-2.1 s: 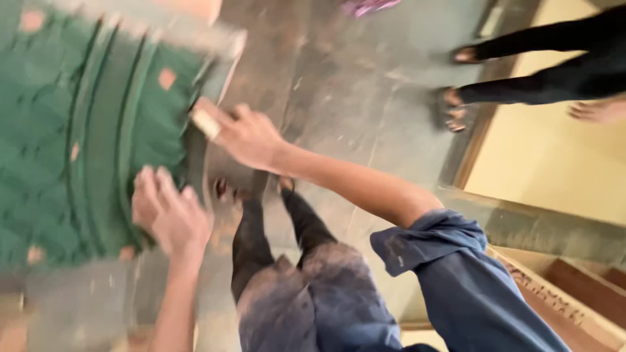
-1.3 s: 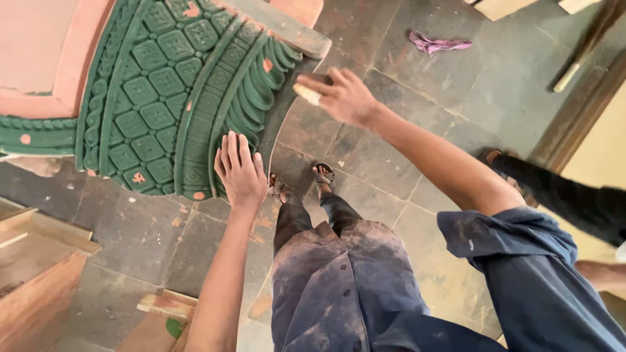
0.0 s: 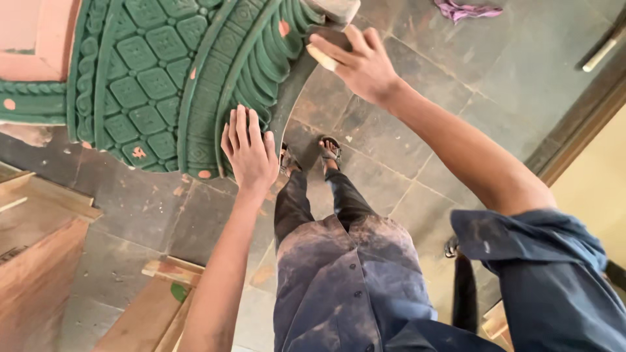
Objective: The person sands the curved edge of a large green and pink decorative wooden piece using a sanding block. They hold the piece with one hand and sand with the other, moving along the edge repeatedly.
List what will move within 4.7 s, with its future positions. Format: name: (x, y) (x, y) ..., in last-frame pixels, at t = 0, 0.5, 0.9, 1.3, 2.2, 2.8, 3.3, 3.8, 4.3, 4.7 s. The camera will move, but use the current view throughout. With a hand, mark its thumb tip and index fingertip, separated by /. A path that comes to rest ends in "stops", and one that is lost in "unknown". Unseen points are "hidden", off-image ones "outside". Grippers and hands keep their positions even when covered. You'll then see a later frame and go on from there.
dark folded sandpaper: (331, 41) (333, 40) (336, 39) (341, 37) (352, 33) (312, 38) (287, 155) (267, 155) (297, 150) (270, 156)
left hand: (268, 133)/(250, 110) (270, 134)/(253, 112) (271, 134)/(255, 113) (275, 135)/(257, 114) (274, 132)/(255, 110) (240, 142)/(203, 139) (243, 187)/(248, 166) (250, 188)/(256, 167) stops
right hand: (345, 61)/(319, 45) (421, 10)/(413, 3) (356, 56)/(316, 54) outside (376, 68)/(371, 59) (327, 77)/(310, 46) (318, 178)/(285, 161) (282, 171)/(255, 153) (332, 173)/(298, 152) (295, 176)/(263, 153)

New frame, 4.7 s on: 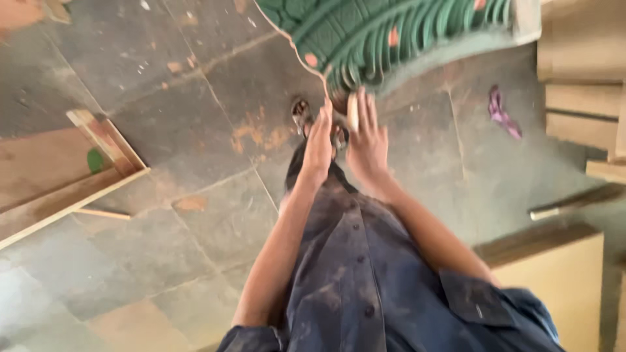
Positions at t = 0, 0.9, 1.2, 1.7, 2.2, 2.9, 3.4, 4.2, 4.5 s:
dark folded sandpaper: (358, 96) hidden hidden hidden (337, 83) (331, 92) hidden hidden hidden
left hand: (323, 110)/(329, 99) (307, 106)/(296, 91) (306, 113)/(294, 99) (320, 105)/(322, 94) (321, 79)/(325, 94) (317, 82)/(321, 106) (309, 93)/(309, 107) (347, 137)/(335, 106) (320, 128)/(312, 101)
right hand: (361, 130)/(358, 87) (319, 124)/(326, 88) (321, 131)/(320, 94) (319, 120)/(318, 89) (329, 117)/(329, 82) (330, 125)/(322, 94) (317, 125)/(319, 95) (334, 116)/(345, 74) (322, 65)/(353, 33)

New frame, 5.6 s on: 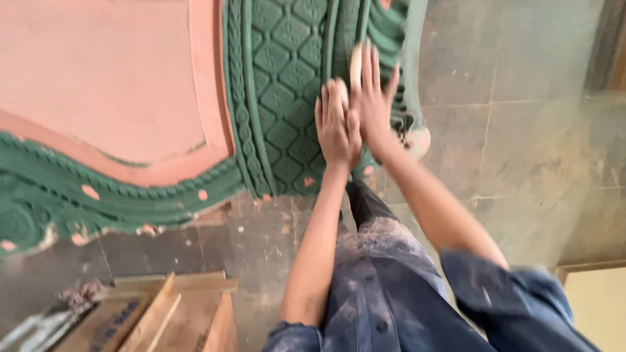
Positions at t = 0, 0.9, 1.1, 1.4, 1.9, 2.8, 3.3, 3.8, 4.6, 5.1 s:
dark folded sandpaper: hidden hidden hidden hidden hidden hidden hidden hidden (403, 111) (401, 70)
left hand: (354, 109)/(337, 81) (359, 120)/(346, 91) (358, 119)/(347, 93) (361, 117)/(348, 90) (357, 117)/(343, 93) (354, 118)/(346, 93) (352, 115)/(344, 91) (349, 102)/(339, 81) stops
right hand: (343, 77)/(359, 37) (351, 40)/(382, 2) (352, 9)/outside (351, 85)/(375, 51) (345, 97)/(371, 60) (356, 135)/(378, 103) (374, 159)/(389, 126) (394, 129)/(418, 104) (412, 134)/(410, 105) (402, 77)/(405, 47)

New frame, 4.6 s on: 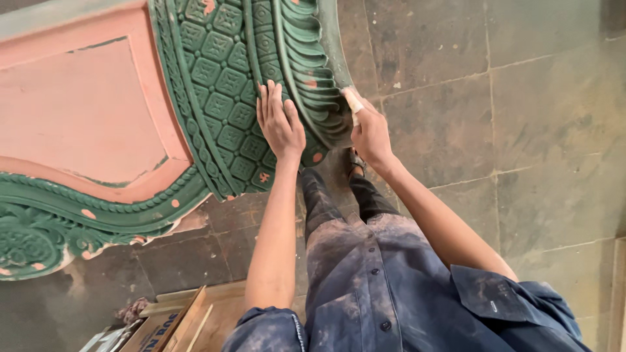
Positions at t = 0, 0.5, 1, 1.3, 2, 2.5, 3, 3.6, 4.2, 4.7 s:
dark folded sandpaper: (346, 98) (331, 60) (340, 82) (345, 94) (393, 112) (354, 122) (377, 138) (367, 141) hidden hidden
left hand: (287, 98)/(278, 81) (297, 101)/(280, 85) (305, 102)/(283, 88) (301, 96)/(281, 81) (345, 96)/(346, 94) (317, 132)/(320, 128) (301, 149)/(300, 142) (304, 149)/(303, 141) (316, 163)/(307, 156) (360, 177)/(350, 171)
right hand: (362, 118)/(351, 90) (333, 66)/(329, 38) unknown

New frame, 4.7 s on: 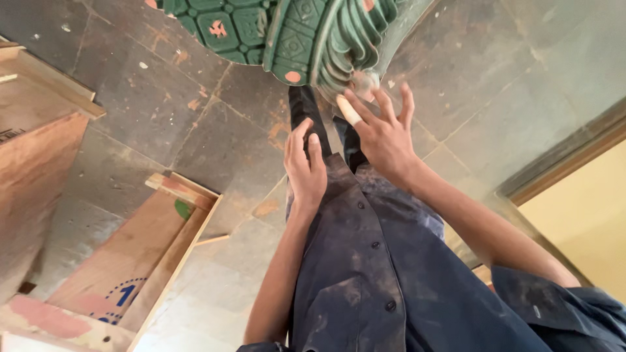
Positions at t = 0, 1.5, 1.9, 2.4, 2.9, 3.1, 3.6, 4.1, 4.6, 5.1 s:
left hand: (312, 136)/(308, 121) (333, 2)/outside outside outside outside outside outside outside outside outside
right hand: (365, 125)/(340, 94) (383, 112)/(388, 86) (401, 28)/outside outside outside outside outside outside outside outside

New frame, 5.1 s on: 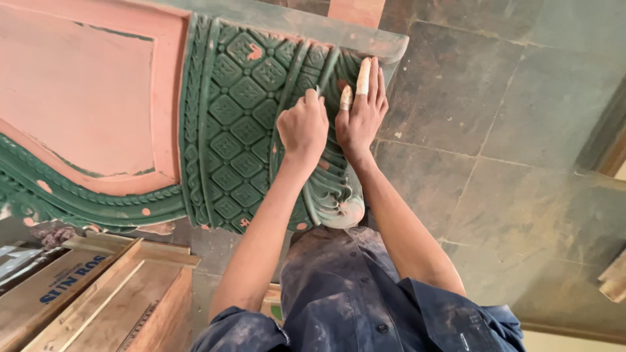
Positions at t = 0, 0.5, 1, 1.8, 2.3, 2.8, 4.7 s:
dark folded sandpaper: (317, 93) (305, 160) (306, 160) (310, 244) (353, 241) (346, 230) hidden
left hand: (327, 86)/(318, 93) (307, 154)/(299, 157) (309, 163)/(306, 159) (309, 239)/(303, 237) (360, 246)/(346, 242) (348, 242)/(334, 229) (322, 118)/(323, 101)
right hand: (348, 89)/(370, 62) (348, 88)/(366, 62) (349, 85)/(367, 59) (352, 83)/(361, 60) (368, 245)/(351, 227) (354, 217)/(345, 212) (350, 145)/(373, 122)

